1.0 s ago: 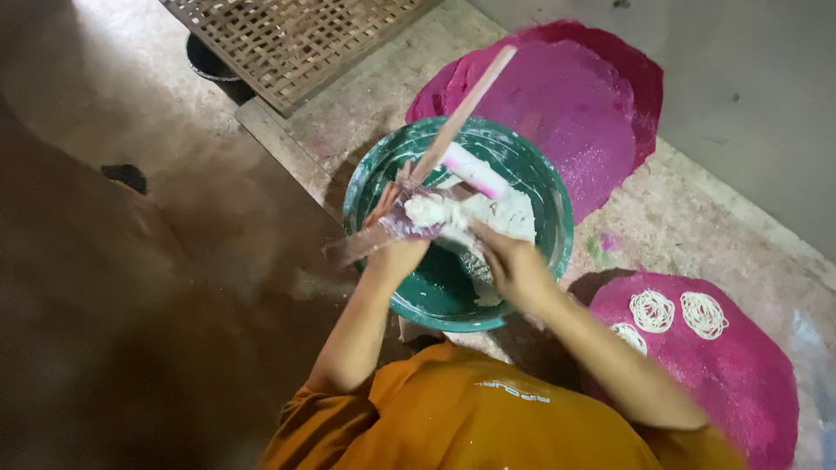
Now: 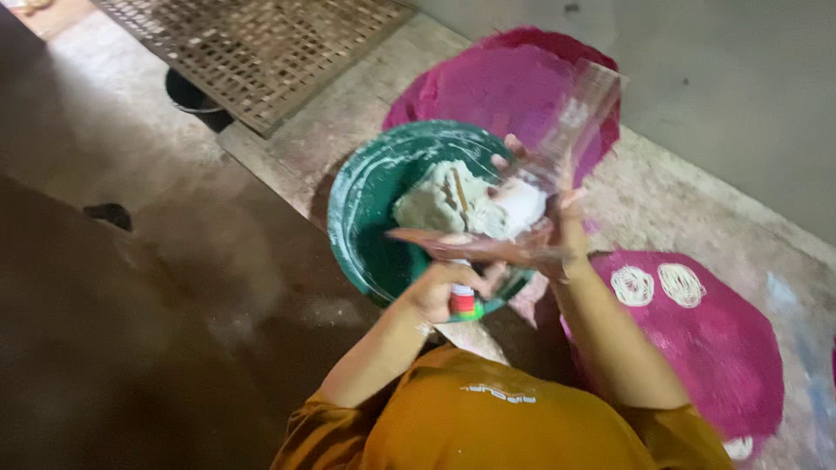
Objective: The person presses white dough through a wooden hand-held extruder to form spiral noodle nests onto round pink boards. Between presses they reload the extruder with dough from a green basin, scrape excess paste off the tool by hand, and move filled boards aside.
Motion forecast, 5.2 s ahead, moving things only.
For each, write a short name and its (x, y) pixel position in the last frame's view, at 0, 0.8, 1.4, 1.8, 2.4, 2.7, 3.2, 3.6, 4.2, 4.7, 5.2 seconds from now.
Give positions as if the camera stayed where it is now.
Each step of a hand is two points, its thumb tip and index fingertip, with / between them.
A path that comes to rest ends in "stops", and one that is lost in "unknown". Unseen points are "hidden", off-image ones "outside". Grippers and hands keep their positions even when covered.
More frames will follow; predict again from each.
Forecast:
wooden hand-held dough extruder: (512, 225) (687, 395) outside outside (715, 427) (677, 379) (675, 375) (693, 376) (684, 361) (713, 406) (706, 365)
round pink mesh board: (679, 350) (679, 350) (661, 367) (652, 372) (694, 395) stops
left hand: (471, 280)/(489, 263) (644, 399)/(664, 353) (566, 384)/(549, 340) (584, 289)/(598, 270) (633, 308)/(665, 297) (583, 277)/(603, 280) (585, 268)/(606, 277) (604, 268)/(630, 278) (590, 355)/(600, 348) (622, 276)/(672, 293) (626, 260)/(635, 278)
right hand: (562, 203)/(548, 143) (708, 466)/(720, 373) outside outside (768, 469)/outside (724, 429)/(697, 468) (714, 426)/(702, 463) (728, 423)/(724, 463) (720, 411)/(699, 424) (759, 446)/outside (745, 401)/(737, 445)

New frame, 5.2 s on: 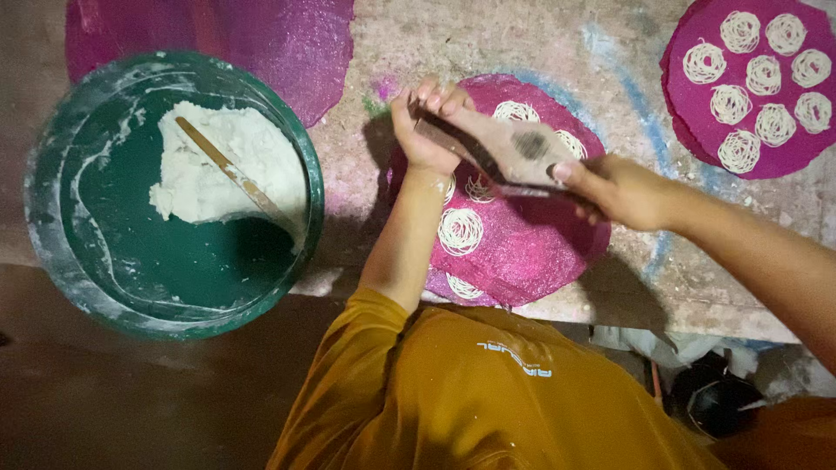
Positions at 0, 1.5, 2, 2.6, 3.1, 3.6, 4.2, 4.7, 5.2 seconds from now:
wooden hand-held dough extruder: (517, 151) (561, 128) (565, 176) (545, 174) (564, 157) (584, 139) (611, 217) (604, 206) (620, 198)
left hand: (401, 84)/(420, 100) (462, 177)/(455, 128) (452, 88)/(483, 115) (442, 85)/(467, 116) (483, 79)/(517, 102) (518, 175)/(516, 140) (508, 115)/(537, 153) (509, 107)/(535, 143) (532, 103)/(561, 130)
right hand: (557, 167)/(572, 204) (598, 159)/(586, 194) (601, 199)/(605, 233) (583, 198)/(589, 229) (602, 181)/(610, 211) (611, 175)/(610, 199) (647, 245)/(642, 264) (637, 236)/(639, 242) (654, 232)/(653, 247)

